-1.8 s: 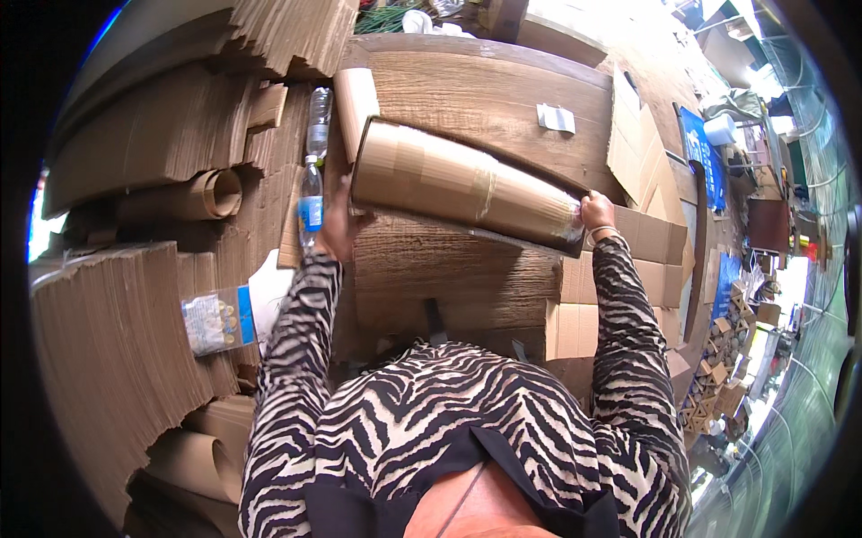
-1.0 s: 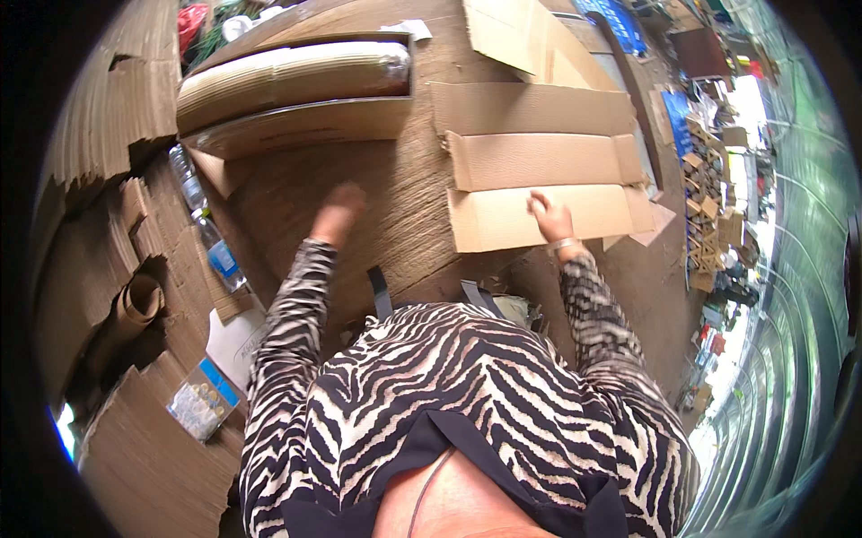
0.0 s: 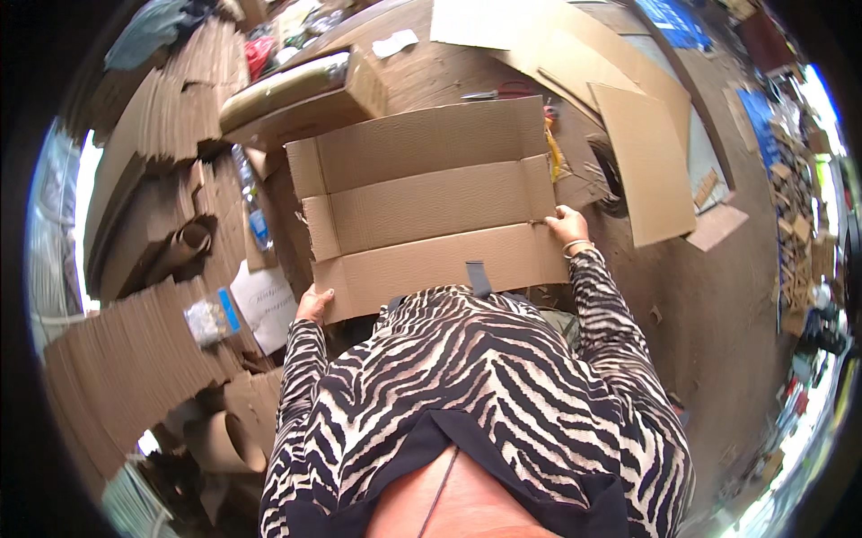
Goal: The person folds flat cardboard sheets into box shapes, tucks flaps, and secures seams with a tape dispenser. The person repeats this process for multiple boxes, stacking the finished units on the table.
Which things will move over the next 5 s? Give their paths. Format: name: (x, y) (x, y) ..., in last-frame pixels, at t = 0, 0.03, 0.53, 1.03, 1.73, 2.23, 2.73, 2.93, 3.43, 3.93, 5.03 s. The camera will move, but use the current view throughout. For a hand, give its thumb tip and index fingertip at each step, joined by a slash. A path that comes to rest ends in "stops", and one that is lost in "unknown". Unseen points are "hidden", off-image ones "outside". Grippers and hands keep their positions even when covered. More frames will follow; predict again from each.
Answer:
creased cardboard box blank: (428, 206) (424, 209) (371, 227) (360, 224) (372, 210) (368, 211) (364, 202) (363, 201) (363, 190) (364, 183) (335, 212)
left hand: (336, 287)/(334, 276) (331, 294)/(327, 283) (343, 292)/(324, 273) (452, 192)/(446, 198) (444, 202)/(438, 206) (446, 209)/(436, 213) (440, 206)/(404, 185) (439, 207)/(398, 176) (443, 229)/(435, 202) (448, 240)/(439, 200) (432, 196)/(437, 179)
right hand: (550, 219)/(557, 212) (539, 220)/(547, 211) (480, 213)/(487, 200) (456, 223)/(457, 211) (476, 234)/(484, 232) (471, 215)/(470, 218) (467, 206)/(465, 208) (462, 205)/(458, 206) (456, 200)/(454, 205) (447, 245)/(451, 216) (442, 202)/(453, 206)

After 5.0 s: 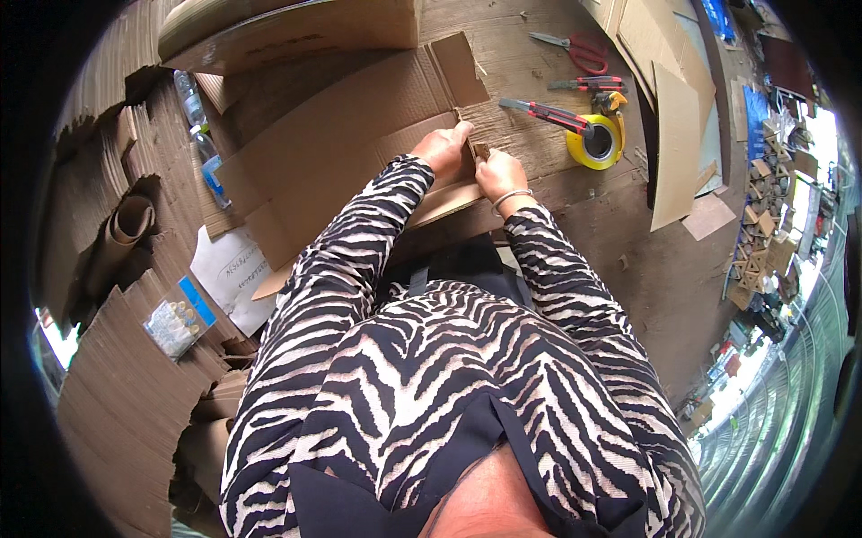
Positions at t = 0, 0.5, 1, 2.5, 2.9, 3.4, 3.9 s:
creased cardboard box blank: (347, 175) (350, 175) (347, 167) (357, 193) (360, 196) (358, 195) (351, 190)
left hand: (459, 146)/(468, 125) (477, 139)/(461, 129) (455, 151)/(450, 153) (457, 148)/(447, 153) (449, 141)/(443, 146) (459, 132)/(451, 144) (444, 133)/(441, 131)
right hand: (477, 158)/(485, 161) (474, 161)/(485, 162) (465, 181)/(460, 174) (470, 119)/(459, 108) (458, 130)/(445, 115) (454, 140)/(439, 126) (441, 167)/(436, 121)

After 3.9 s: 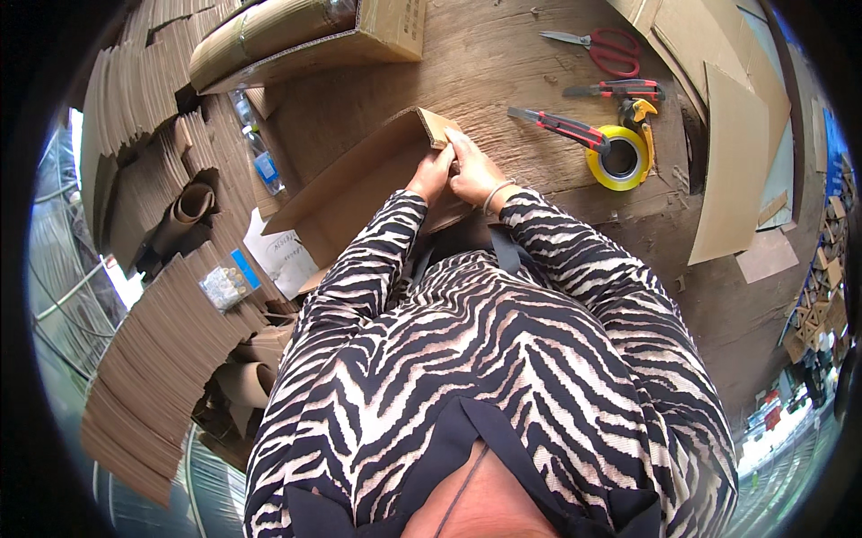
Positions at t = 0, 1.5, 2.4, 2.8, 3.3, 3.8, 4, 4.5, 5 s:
creased cardboard box blank: (364, 195) (394, 217) (413, 208) (414, 212) (415, 213) (416, 217) (413, 219) (413, 222) (418, 234)
left hand: (452, 143)/(457, 138) (419, 151)/(436, 145) (427, 177)/(444, 170) (429, 183)/(446, 173) (434, 194)/(448, 184) (431, 195)/(446, 187) (432, 189)/(445, 180) (434, 190)/(445, 181) (436, 219)/(450, 208)
right hand: (451, 175)/(449, 130) (464, 191)/(463, 172) (455, 198)/(453, 181) (461, 206)/(465, 181) (459, 201)/(462, 185) (452, 200)/(458, 188) (455, 200)/(460, 188) (445, 211)/(456, 182) (464, 205)/(450, 217)

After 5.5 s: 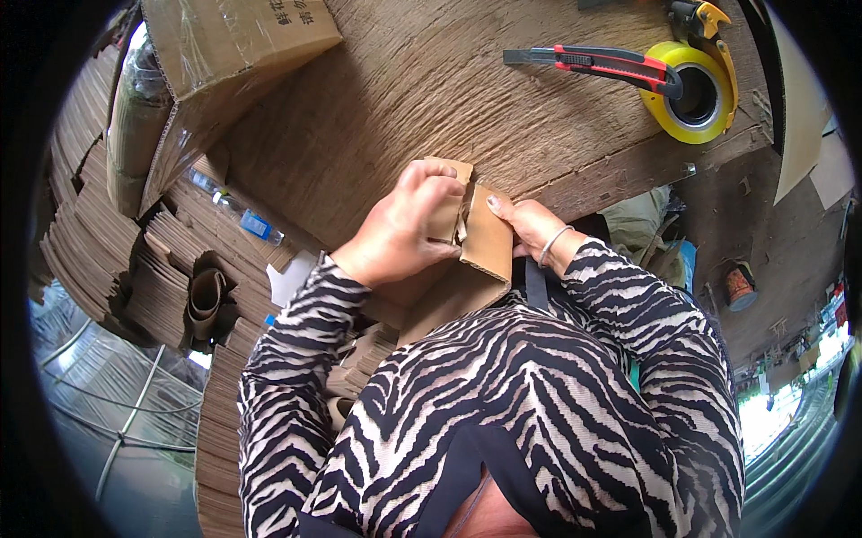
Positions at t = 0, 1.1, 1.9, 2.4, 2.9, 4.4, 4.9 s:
creased cardboard box blank: (448, 262) (453, 253) (443, 260) (432, 262) (432, 262) (429, 266) (421, 274)
yellow tape dispenser: (690, 81) (690, 81) (690, 81) (690, 81) (690, 81) (670, 72) (763, 111)
left hand: (454, 249)/(461, 191) (405, 245)/(444, 216) (430, 254)/(464, 229) (431, 251)/(453, 231) (428, 255)/(444, 246) (424, 238)/(447, 230) (427, 233)/(447, 226)
right hand: (489, 200)/(482, 214) (474, 216)/(470, 229) (465, 213)/(464, 224) (463, 209)/(462, 218) (476, 241)/(486, 222) (702, 88)/(724, 66) (771, 125)/(803, 119)

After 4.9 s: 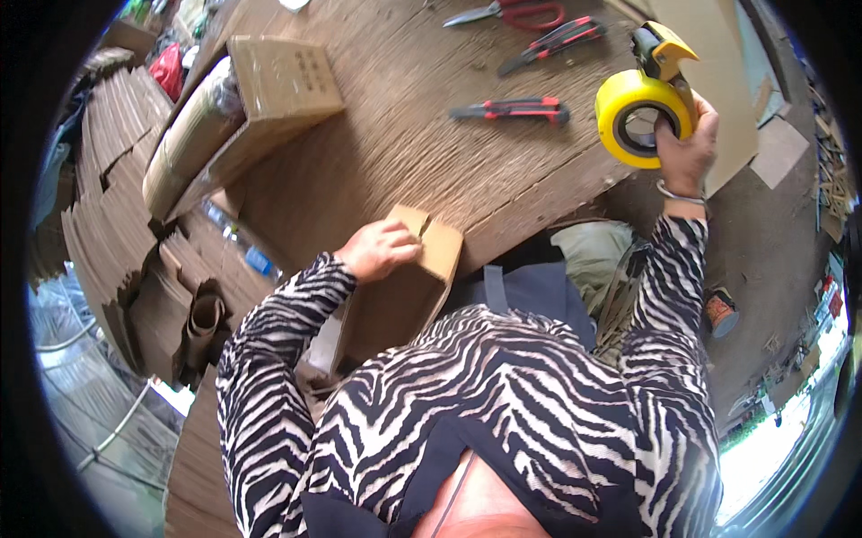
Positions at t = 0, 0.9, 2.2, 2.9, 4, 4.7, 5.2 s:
creased cardboard box blank: (397, 289) (382, 268) (385, 280) (393, 290) (383, 253) (404, 258) (393, 288)
yellow tape dispenser: (646, 105) (438, 199) (418, 199) (431, 208) (461, 228) (500, 264) (502, 257)
left hand: (402, 257)/(418, 250) (379, 203)/(393, 220) (359, 234)/(352, 252) (378, 266)/(370, 277) (415, 276)/(427, 259) (419, 275)/(426, 256) (418, 253)/(423, 241)
right hand: (657, 113)/(684, 94) (472, 219)/(456, 174) (448, 204)/(418, 176) (460, 215)/(434, 189) (465, 227)/(442, 201) (505, 265)/(485, 232) (506, 253)/(487, 222)

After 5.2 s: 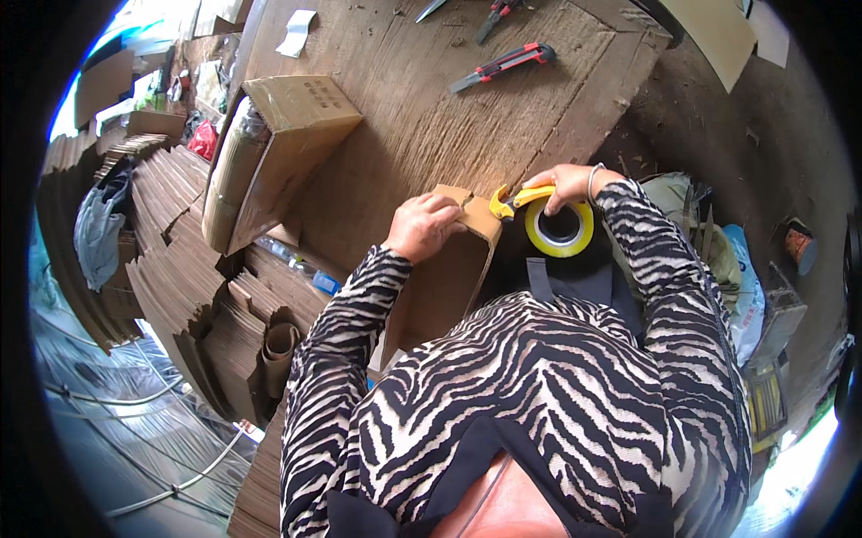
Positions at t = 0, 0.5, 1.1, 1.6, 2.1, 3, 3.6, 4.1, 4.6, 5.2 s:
yellow tape dispenser: (550, 219) (535, 224) (529, 225) (532, 257) (504, 220) (509, 261) (528, 239) (518, 226) (545, 285) (568, 206)
left hand: (459, 228)/(461, 215) (435, 226)/(445, 209) (492, 242)/(470, 220) (481, 230)/(468, 228) (447, 181)/(438, 182) (450, 178)/(441, 180) (452, 181)/(444, 183) (456, 189)/(448, 191) (460, 193)/(447, 193) (422, 204)/(421, 186)
right hand: (552, 215)/(527, 191) (534, 219)/(515, 189) (528, 222)/(512, 190) (534, 253)/(525, 220) (504, 216)/(502, 181) (512, 260)/(505, 223) (526, 238)/(503, 215) (506, 224)/(503, 215) (540, 284)/(519, 273) (571, 202)/(543, 166)

